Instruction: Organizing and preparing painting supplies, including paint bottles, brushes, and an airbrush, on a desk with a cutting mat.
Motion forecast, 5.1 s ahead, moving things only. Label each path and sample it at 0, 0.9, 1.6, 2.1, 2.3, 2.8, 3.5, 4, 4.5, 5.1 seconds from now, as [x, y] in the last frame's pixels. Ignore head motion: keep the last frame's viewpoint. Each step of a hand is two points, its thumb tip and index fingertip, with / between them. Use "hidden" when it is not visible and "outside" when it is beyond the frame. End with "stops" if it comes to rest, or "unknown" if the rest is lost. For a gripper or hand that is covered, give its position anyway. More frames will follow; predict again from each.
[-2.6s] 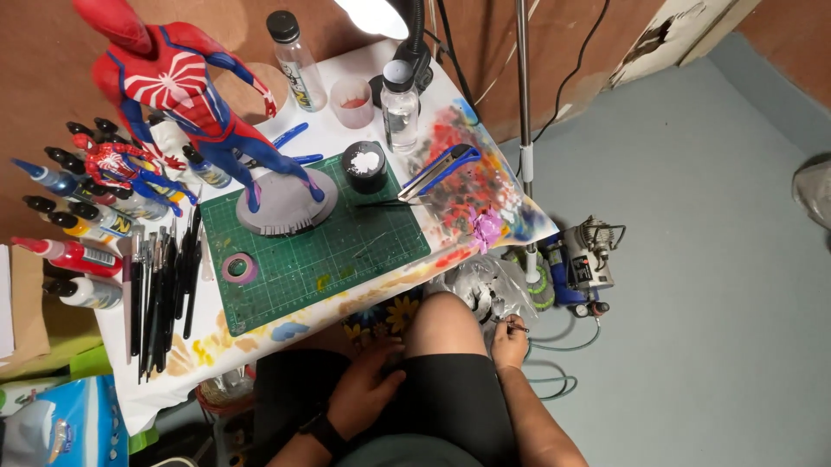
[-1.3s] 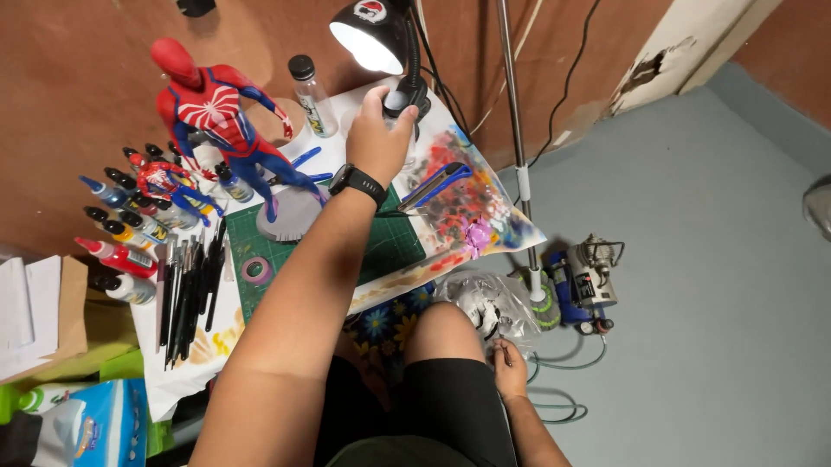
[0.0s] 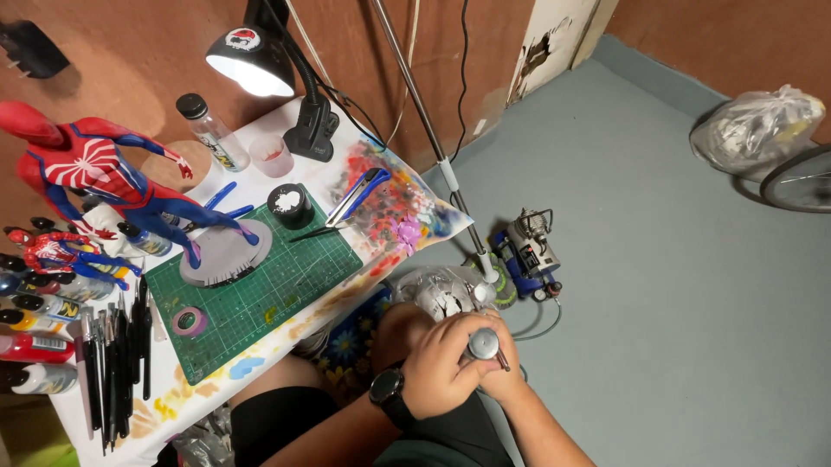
clear plastic bottle with label: [478, 353] [486, 360] [481, 348] [477, 346] [478, 343] [469, 342] [442, 326] [362, 180] stops
black bottle cap: [483, 344] [487, 346] [480, 339] [476, 336] [454, 313] [369, 234] stops
airbrush with metal cup: [493, 324] [500, 333] [483, 306] [482, 306] [488, 336] [477, 320] [474, 337] [472, 343] [478, 351] [491, 334]
left hand: [495, 362]/[495, 327] [495, 360]/[495, 328] [502, 367]/[476, 318] [495, 357]/[467, 321] [459, 323]/[442, 293] [378, 244]/[363, 227] [454, 346]/[445, 308] [383, 189]/[364, 165] [375, 192]/[362, 164] [398, 316]/[403, 314]
right hand: [450, 359]/[461, 323] [477, 383]/[490, 355] [481, 391]/[496, 364] [444, 361]/[463, 336] [445, 355]/[467, 330] [439, 350]/[459, 330] [437, 360]/[459, 322] [458, 346]/[459, 335] [467, 350]/[462, 343] [490, 337]/[478, 335]

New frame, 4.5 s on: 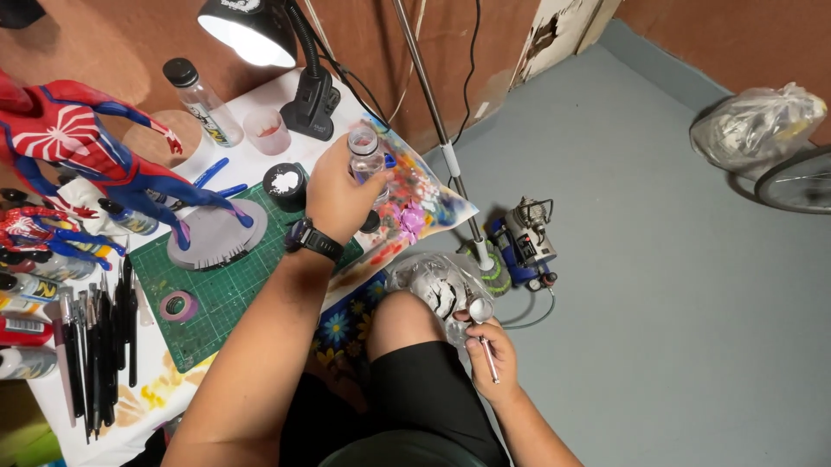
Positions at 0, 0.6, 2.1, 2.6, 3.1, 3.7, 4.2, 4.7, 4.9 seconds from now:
airbrush with metal cup: [484, 341] [497, 324] [414, 335] [437, 331] [472, 300] [498, 278] [493, 278] [491, 287] [487, 306]
left hand: [385, 172]/[373, 141] [405, 304]/[411, 302] [415, 339]/[412, 346] [302, 407]/[305, 392] [231, 431]/[228, 413] [234, 412]/[229, 421] [184, 407]/[185, 417] [253, 465]/[227, 438] [286, 453]/[269, 401]
right hand: [473, 339]/[468, 333] [496, 327]/[483, 325] [412, 369]/[405, 340] [439, 345]/[435, 333] [530, 255]/[524, 260] [489, 283]/[499, 282] [486, 285]/[493, 279] [484, 297]/[486, 284] [477, 311]/[482, 296]

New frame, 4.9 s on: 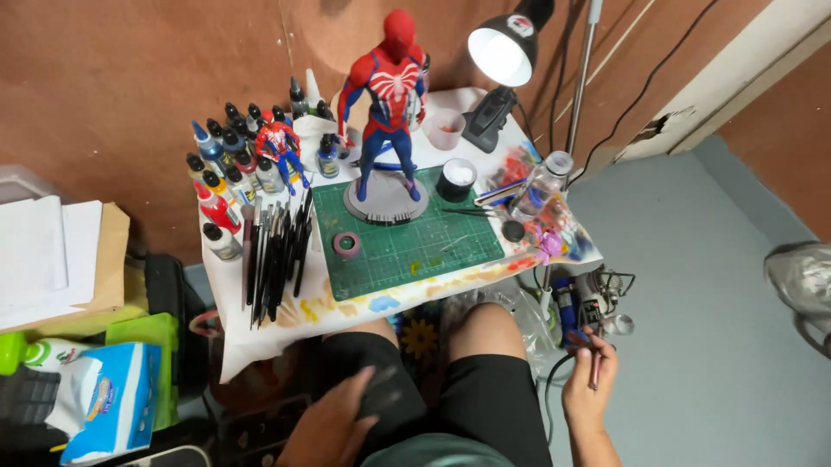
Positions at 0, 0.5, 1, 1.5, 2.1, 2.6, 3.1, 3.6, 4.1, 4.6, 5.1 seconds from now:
airbrush with metal cup: [597, 353] [608, 373] [584, 360] [556, 356] [477, 372] [443, 378] [450, 352] [563, 325] [584, 326] [590, 330] [590, 332]
black-handled pliers: [377, 392] [474, 251] [453, 255] [453, 255] [453, 255] [443, 257] [504, 280] [627, 370] [634, 361] [627, 362] [626, 362]
left hand: [371, 422]/[368, 368] [460, 266]/[466, 232] [559, 363]/[567, 347] [555, 354]/[547, 356] [487, 367]/[474, 383] [458, 374]/[455, 376] [473, 350]/[478, 344] [591, 333]/[592, 324] [612, 335]/[611, 326] [619, 337]/[619, 330] [620, 337]/[619, 333]
right hand: [588, 354]/[593, 342] [594, 368]/[599, 350] [569, 374]/[580, 336] [557, 382]/[557, 334] [544, 307]/[536, 280] [455, 266]/[442, 244] [503, 296]/[500, 266] [625, 379]/[607, 368] [634, 365]/[621, 348] [627, 365]/[614, 346] [627, 366]/[609, 361]

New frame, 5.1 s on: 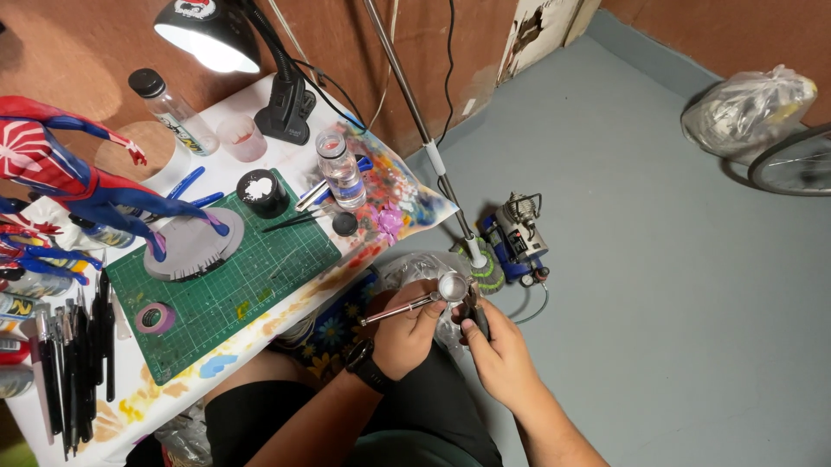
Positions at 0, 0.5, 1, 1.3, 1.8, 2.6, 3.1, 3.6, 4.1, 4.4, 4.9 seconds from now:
airbrush with metal cup: [415, 302] [419, 305] [420, 310] [419, 309] [429, 314] [405, 310] [299, 361] [271, 354] [362, 317] [396, 306] [416, 288]
black-handled pliers: [473, 313] [476, 315] [474, 319] [475, 317] [480, 313] [471, 298] [338, 261] [279, 271] [292, 267] stops
small airbrush nozzle cap: hidden hidden hidden hidden hidden hidden hidden hidden [414, 299] [454, 287] [472, 276]
left hand: [440, 298]/[451, 289] [443, 304]/[452, 295] [444, 306]/[451, 297] [444, 305]/[455, 306] [453, 313]/[463, 315] [425, 308]/[434, 307] [320, 349]/[330, 340] [292, 343]/[306, 337] [380, 318]/[391, 304] [420, 304]/[430, 295] [442, 279]/[442, 278]
right hand: [467, 319]/[454, 318] [467, 321]/[458, 319] [465, 320]/[456, 324] [467, 319]/[456, 318] [465, 309]/[462, 283] [458, 303]/[454, 295] [336, 281]/[336, 249] [286, 275]/[275, 254] [418, 297]/[411, 297] [452, 289]/[452, 296] [469, 272]/[468, 278]

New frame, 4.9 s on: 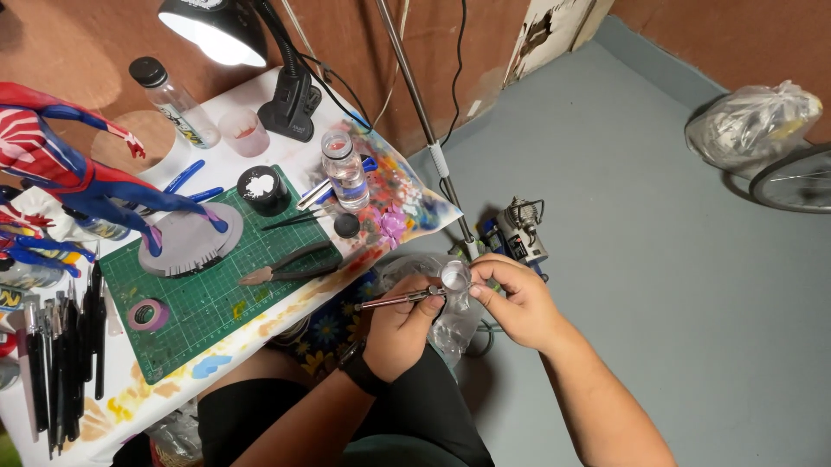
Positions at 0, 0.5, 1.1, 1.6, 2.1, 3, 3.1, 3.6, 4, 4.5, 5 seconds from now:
airbrush with metal cup: [415, 296] [412, 297] [411, 298] [411, 300] [411, 302] [410, 300] [410, 300] [411, 301] [403, 298] [340, 300] [316, 289]
small airbrush nozzle cap: [473, 285] [470, 286] [468, 288] [469, 290] [469, 292] [469, 289] [468, 288] [469, 287] [472, 279] [407, 198] [382, 183]
left hand: [442, 287]/[443, 286] [441, 288]/[441, 286] [438, 292]/[439, 288] [436, 294]/[438, 293] [438, 295]/[438, 291] [438, 292]/[438, 288] [440, 291]/[439, 286] [439, 294]/[439, 286] [424, 296]/[426, 287] [362, 290]/[361, 281] [342, 280]/[347, 277]
right hand: [469, 281]/[469, 288] [463, 285]/[467, 289] [463, 290]/[467, 287] [462, 296]/[466, 286] [464, 292]/[466, 291] [463, 290]/[465, 290] [462, 291]/[466, 289] [465, 289]/[464, 289] [468, 282]/[469, 278] [415, 203]/[415, 196] [387, 196]/[386, 190]

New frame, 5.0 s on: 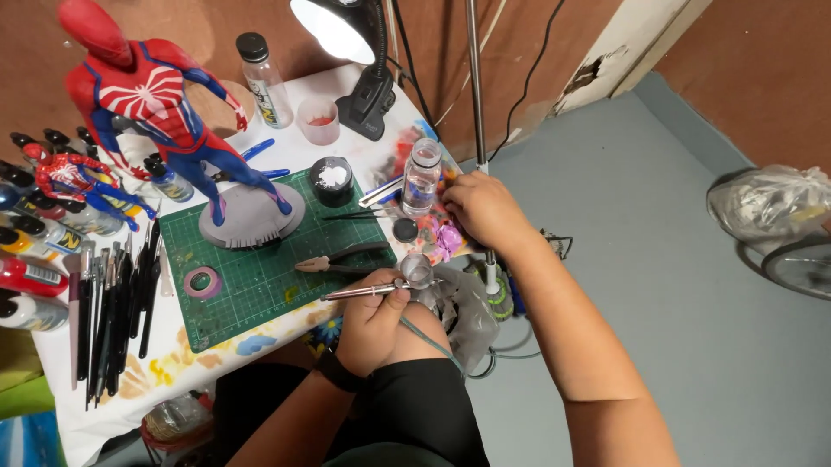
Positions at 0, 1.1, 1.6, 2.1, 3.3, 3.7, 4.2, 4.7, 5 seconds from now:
airbrush with metal cup: [379, 288] [464, 305] [446, 291] [401, 368] [477, 353] [502, 348] [510, 343] [517, 341] [521, 347]
blue tissue pack: [26, 444] [26, 444] [26, 444] [26, 444] outside outside outside outside outside
crumpled white tissue: [134, 152] [134, 152] [134, 152] [134, 152] [134, 152] [134, 152] [134, 152] [134, 152] [86, 138]
left hand: [407, 284]/[410, 282] [485, 304]/[482, 290] [429, 306]/[437, 287] [399, 379]/[408, 341] outside outside outside outside [81, 159]/[91, 152]
right hand: [447, 208]/[448, 203] [574, 306]/[574, 302] [321, 384]/[316, 365] [406, 404]/[400, 381] unknown

